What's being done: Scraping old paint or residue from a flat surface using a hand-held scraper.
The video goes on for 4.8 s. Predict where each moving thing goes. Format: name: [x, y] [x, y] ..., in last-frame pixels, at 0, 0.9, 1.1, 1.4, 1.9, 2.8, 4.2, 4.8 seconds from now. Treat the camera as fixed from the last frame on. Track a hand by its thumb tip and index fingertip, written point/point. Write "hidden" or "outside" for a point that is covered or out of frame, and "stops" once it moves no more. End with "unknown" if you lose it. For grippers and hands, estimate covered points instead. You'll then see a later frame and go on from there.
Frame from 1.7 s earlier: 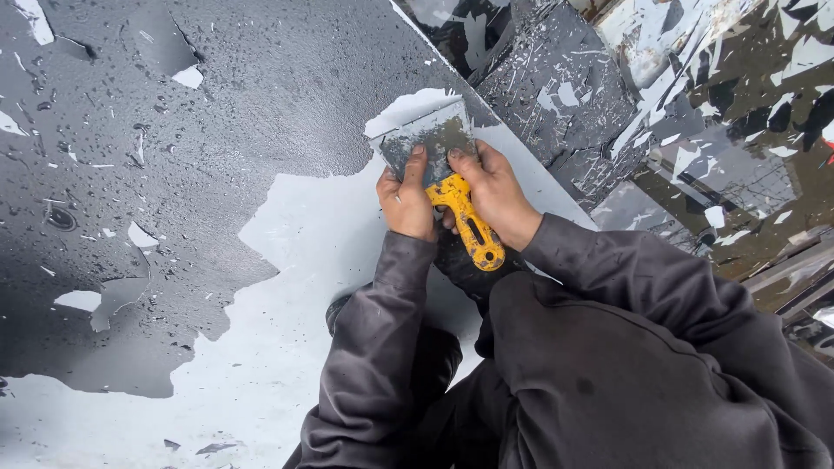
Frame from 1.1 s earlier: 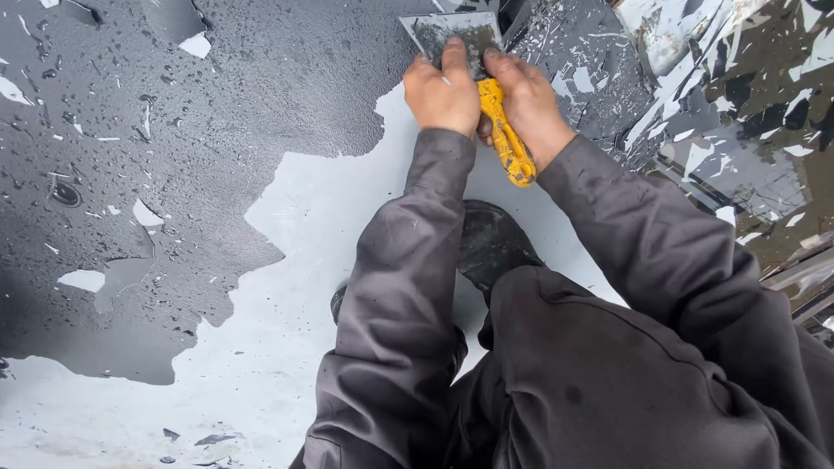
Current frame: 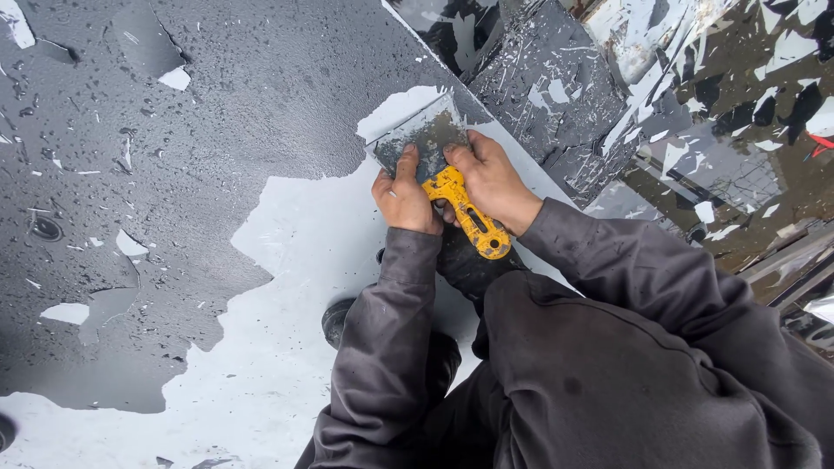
yellow-handled metal scraper: [446, 181] [447, 186] [444, 176] [469, 145] [430, 220] [421, 198] [369, 183] [377, 215]
left hand: [409, 147]/[415, 149] [406, 155]/[415, 163] [403, 142]/[409, 139] [430, 109]/[438, 110] [392, 190]/[404, 188] [382, 202]/[411, 183] [335, 167]/[343, 178] [349, 198]/[356, 194]
right hand: [453, 148]/[446, 150] [448, 149]/[437, 154] [446, 140]/[437, 144] [470, 115]/[463, 119] [423, 199]/[424, 181] [391, 178]/[397, 161] [348, 158]/[351, 158] [358, 185]/[359, 189]

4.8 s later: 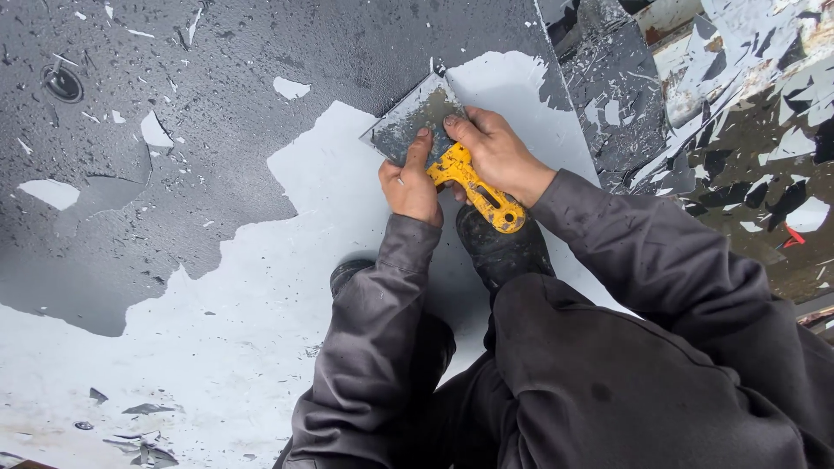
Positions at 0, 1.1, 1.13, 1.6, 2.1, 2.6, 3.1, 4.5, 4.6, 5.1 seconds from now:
yellow-handled metal scraper: [451, 162] [480, 151] [480, 147] [467, 164] [438, 80] [464, 153] [500, 113] [552, 75] [554, 98] [550, 90]
left hand: [424, 138]/[431, 137] [451, 124]/[458, 129] [453, 116]/[460, 126] [439, 136]/[433, 141] [410, 49]/[403, 67] [439, 112]/[427, 120] [474, 65]/[479, 70] [534, 33]/[533, 46] [531, 59]/[534, 60] [528, 52]/[526, 73]
right hand: [452, 120]/[441, 129] [486, 113]/[470, 124] [489, 105]/[474, 117] [476, 127]/[464, 134] [448, 35]/[436, 42] [475, 110]/[461, 120] [511, 63]/[496, 70] [574, 30]/[552, 44] [568, 54]/[545, 64] [572, 48]/[554, 56]

